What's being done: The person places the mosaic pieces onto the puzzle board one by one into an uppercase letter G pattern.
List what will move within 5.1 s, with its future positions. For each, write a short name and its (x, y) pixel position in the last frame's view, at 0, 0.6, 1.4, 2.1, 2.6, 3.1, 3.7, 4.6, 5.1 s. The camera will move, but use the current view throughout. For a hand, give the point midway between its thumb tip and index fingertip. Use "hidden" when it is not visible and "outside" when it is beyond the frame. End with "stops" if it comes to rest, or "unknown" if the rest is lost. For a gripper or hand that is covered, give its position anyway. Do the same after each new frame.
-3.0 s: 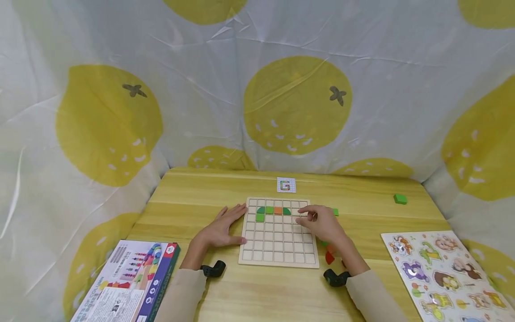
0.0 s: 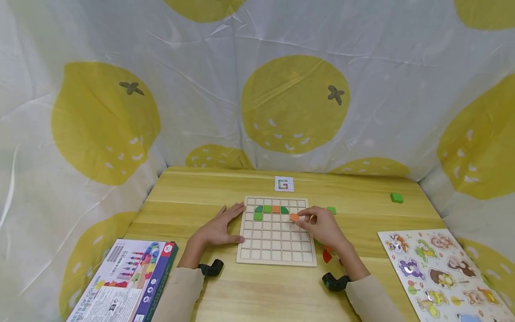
orange square tile: (295, 217) (267, 223) (258, 225) stops
light green square tile: (332, 210) (332, 210) (332, 210) (332, 210) (332, 210) (332, 210) (332, 210) (329, 210) (321, 213)
right hand: (291, 221) (263, 225) (254, 225) (259, 224) (286, 221) (314, 213) (328, 211) (328, 213) (319, 216)

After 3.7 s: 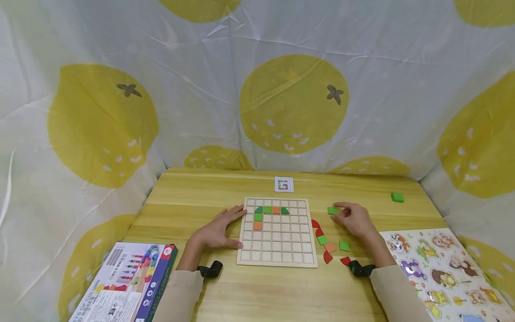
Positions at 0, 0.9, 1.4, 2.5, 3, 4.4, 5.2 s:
light green square tile: (332, 210) (329, 211) (321, 213) (267, 231) (259, 233) stops
right hand: (328, 211) (328, 213) (320, 216) (264, 234) (255, 235) (271, 232) (307, 228)

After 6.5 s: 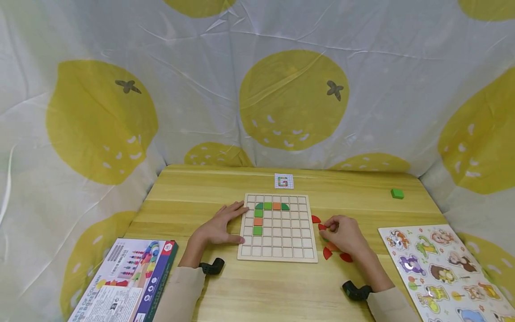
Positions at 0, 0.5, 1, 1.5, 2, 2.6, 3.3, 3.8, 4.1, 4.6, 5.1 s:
red quarter-circle tile: (322, 227) (322, 226) (312, 224) (288, 228) (268, 235) (258, 239) stops
right hand: (318, 232) (318, 230) (309, 228) (285, 234) (264, 240) (252, 244) (251, 243) (255, 240) (270, 237) (312, 232) (327, 234)

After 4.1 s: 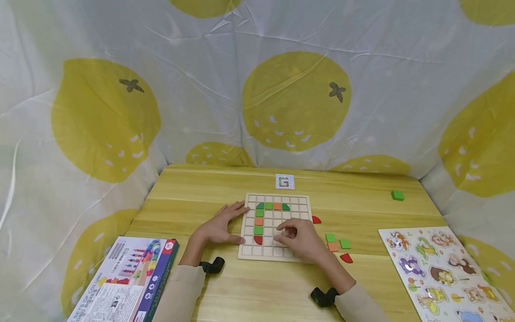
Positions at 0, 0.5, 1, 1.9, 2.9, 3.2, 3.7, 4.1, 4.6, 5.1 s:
light green square tile: (331, 237) (330, 237) (329, 237) (329, 229) (314, 221) (302, 223) (284, 231) (269, 239) stops
right hand: (271, 237) (313, 232) (327, 234) (326, 232) (310, 225) (299, 228) (280, 234) (265, 242) stops

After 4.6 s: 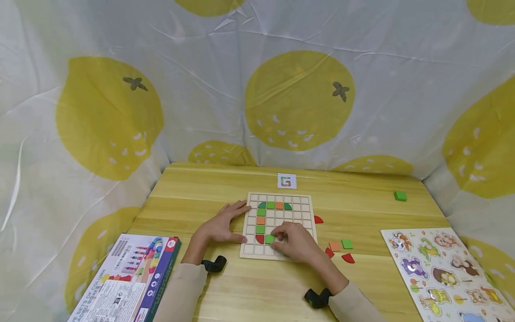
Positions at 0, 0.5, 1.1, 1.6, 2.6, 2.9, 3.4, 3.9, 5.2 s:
orange square tile: (336, 246) (336, 246) hidden hidden (334, 246) (335, 246) (332, 240) (323, 232) (282, 239)
right hand: (266, 242) (265, 242) (287, 239) (314, 237) (329, 247) (330, 248) (327, 243) (319, 236) (277, 242)

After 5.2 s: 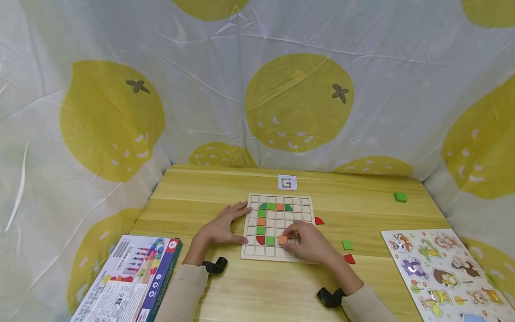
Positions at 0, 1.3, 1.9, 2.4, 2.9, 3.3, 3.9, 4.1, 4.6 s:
red quarter-circle tile: (350, 259) (350, 259) (350, 259) (350, 259) (349, 257) (348, 254) (344, 251) stops
right hand: (278, 243) (279, 241) (300, 239) (331, 246) (344, 259) (341, 257) (339, 253) stops

